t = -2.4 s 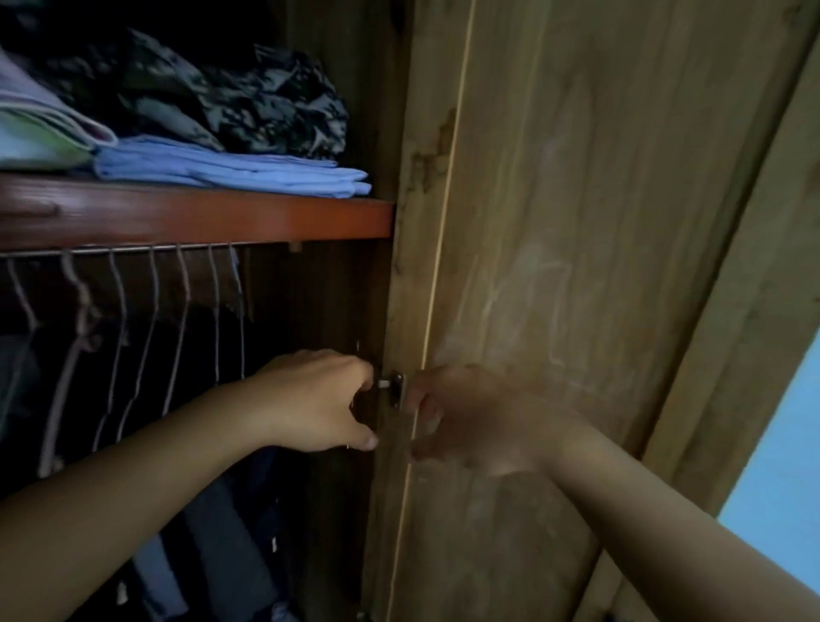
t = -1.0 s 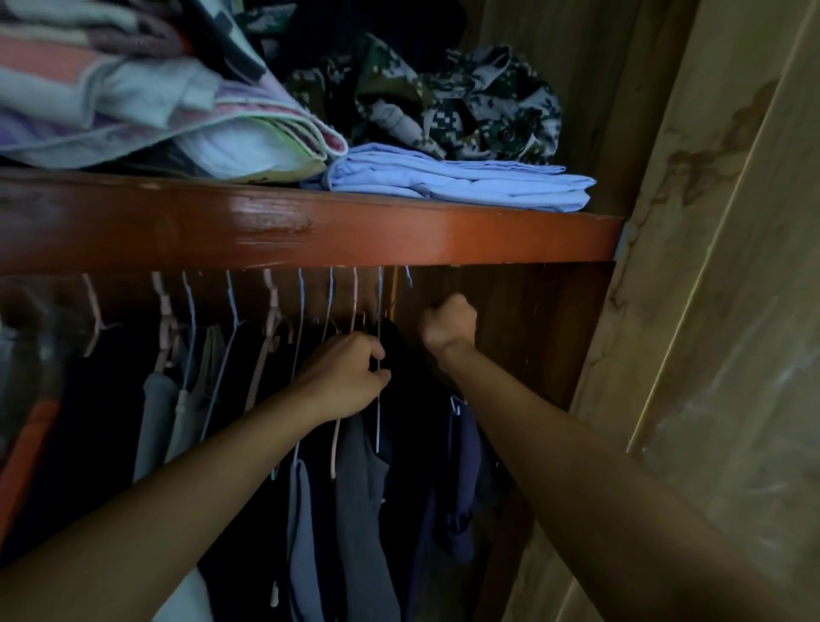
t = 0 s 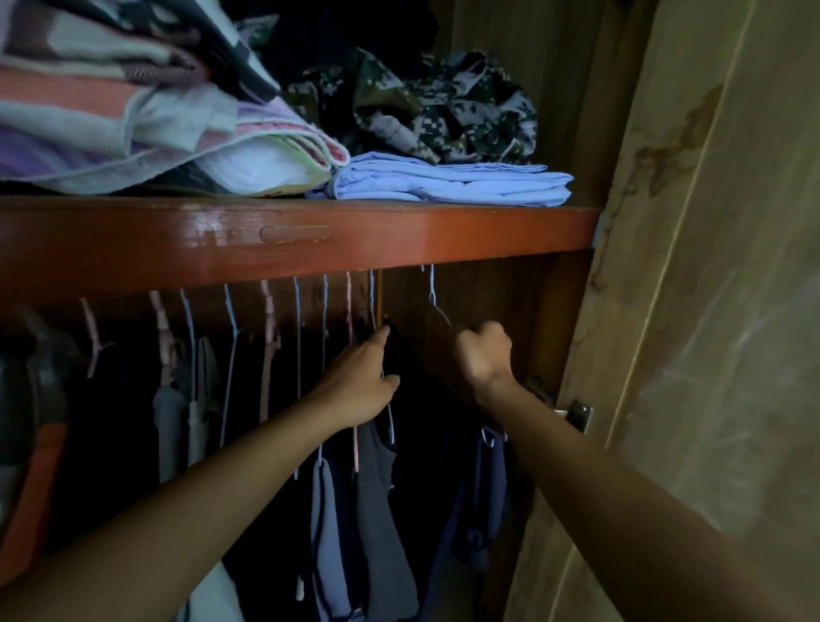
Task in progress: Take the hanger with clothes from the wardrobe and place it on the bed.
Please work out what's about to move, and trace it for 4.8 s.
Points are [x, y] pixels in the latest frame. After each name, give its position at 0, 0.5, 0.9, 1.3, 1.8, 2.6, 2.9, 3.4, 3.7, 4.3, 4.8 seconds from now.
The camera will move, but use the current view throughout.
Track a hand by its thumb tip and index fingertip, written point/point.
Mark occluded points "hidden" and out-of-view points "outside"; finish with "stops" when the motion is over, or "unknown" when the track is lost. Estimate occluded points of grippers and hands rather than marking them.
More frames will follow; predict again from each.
navy trousers on blue wire hanger: [468, 481] [529, 538] outside outside hidden hidden hidden hidden hidden hidden hidden
left hand: [397, 372]/[384, 317] [459, 384]/[457, 337] [626, 433]/[627, 447] outside unknown
right hand: [460, 333]/[461, 338] [541, 398]/[547, 424] [810, 513]/outside outside unknown

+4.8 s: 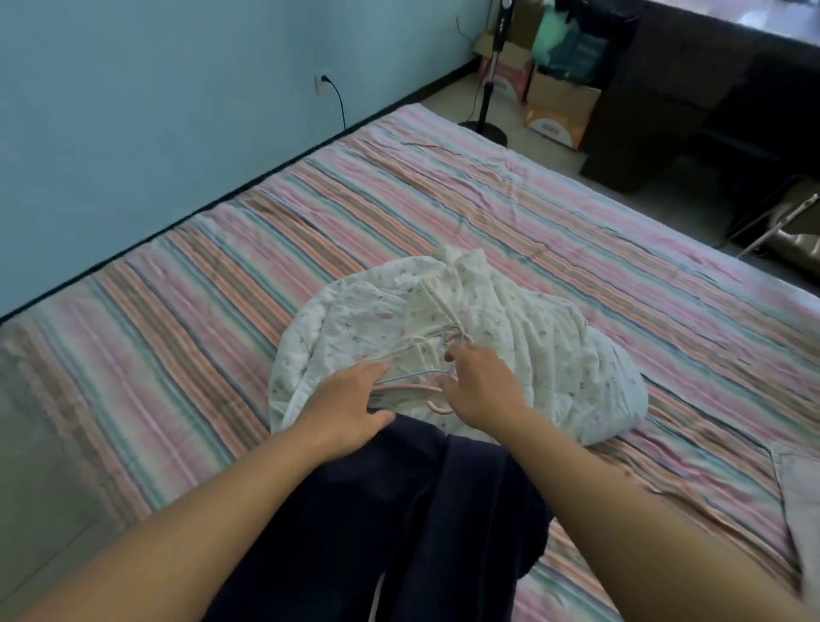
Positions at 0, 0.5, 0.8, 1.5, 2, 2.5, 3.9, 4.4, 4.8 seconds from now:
left hand: [396, 410]/[389, 356] [54, 551]/[82, 381] unknown
right hand: [444, 371]/[449, 358] [69, 578]/[146, 457] unknown

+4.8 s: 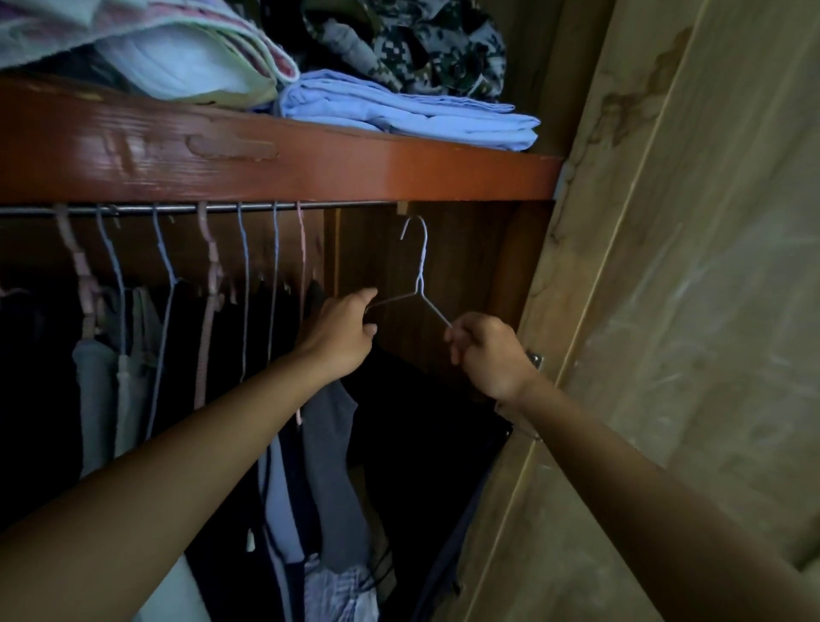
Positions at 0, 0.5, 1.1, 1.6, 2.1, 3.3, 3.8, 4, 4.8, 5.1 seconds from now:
black trousers on blue wire hanger: [423, 442] [524, 524] outside hidden hidden hidden hidden hidden outside outside
left hand: [375, 320]/[374, 280] [498, 345]/[500, 357] outside unknown
right hand: [461, 334]/[449, 343] [629, 402]/[621, 422] outside unknown

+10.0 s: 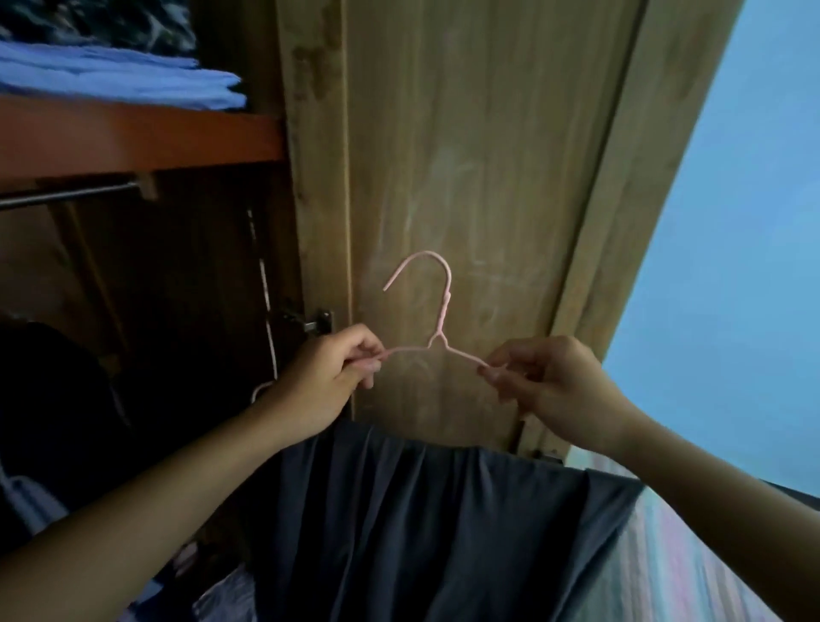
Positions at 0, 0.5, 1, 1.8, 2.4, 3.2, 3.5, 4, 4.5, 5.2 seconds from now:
gray trousers on pink wire hanger: [429, 513] [672, 553] outside outside outside outside outside outside stops
left hand: [377, 361]/[387, 367] [654, 390]/[671, 392] outside outside outside outside outside outside outside [780, 540]/[767, 463]
right hand: [484, 369]/[485, 379] [802, 427]/[816, 442] outside outside outside outside outside outside outside [803, 522]/[802, 473]

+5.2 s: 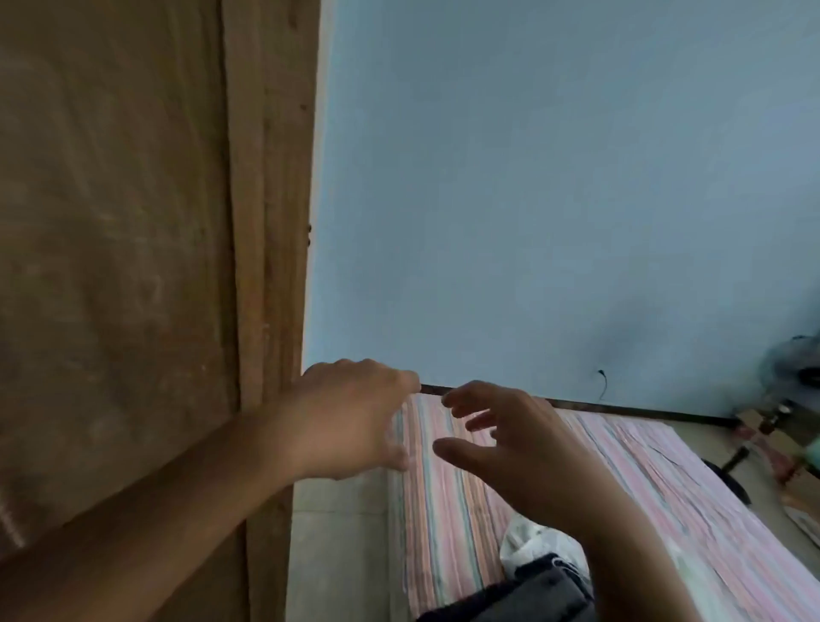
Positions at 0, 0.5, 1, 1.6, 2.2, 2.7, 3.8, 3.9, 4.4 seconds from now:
dark side-striped trousers on blue wire hanger: hidden hidden hidden hidden hidden hidden outside outside [190, 530]
left hand: [422, 459]/[422, 394] [159, 461]/[119, 343] outside unknown
right hand: [431, 439]/[440, 396] [209, 445]/[192, 376] outside unknown

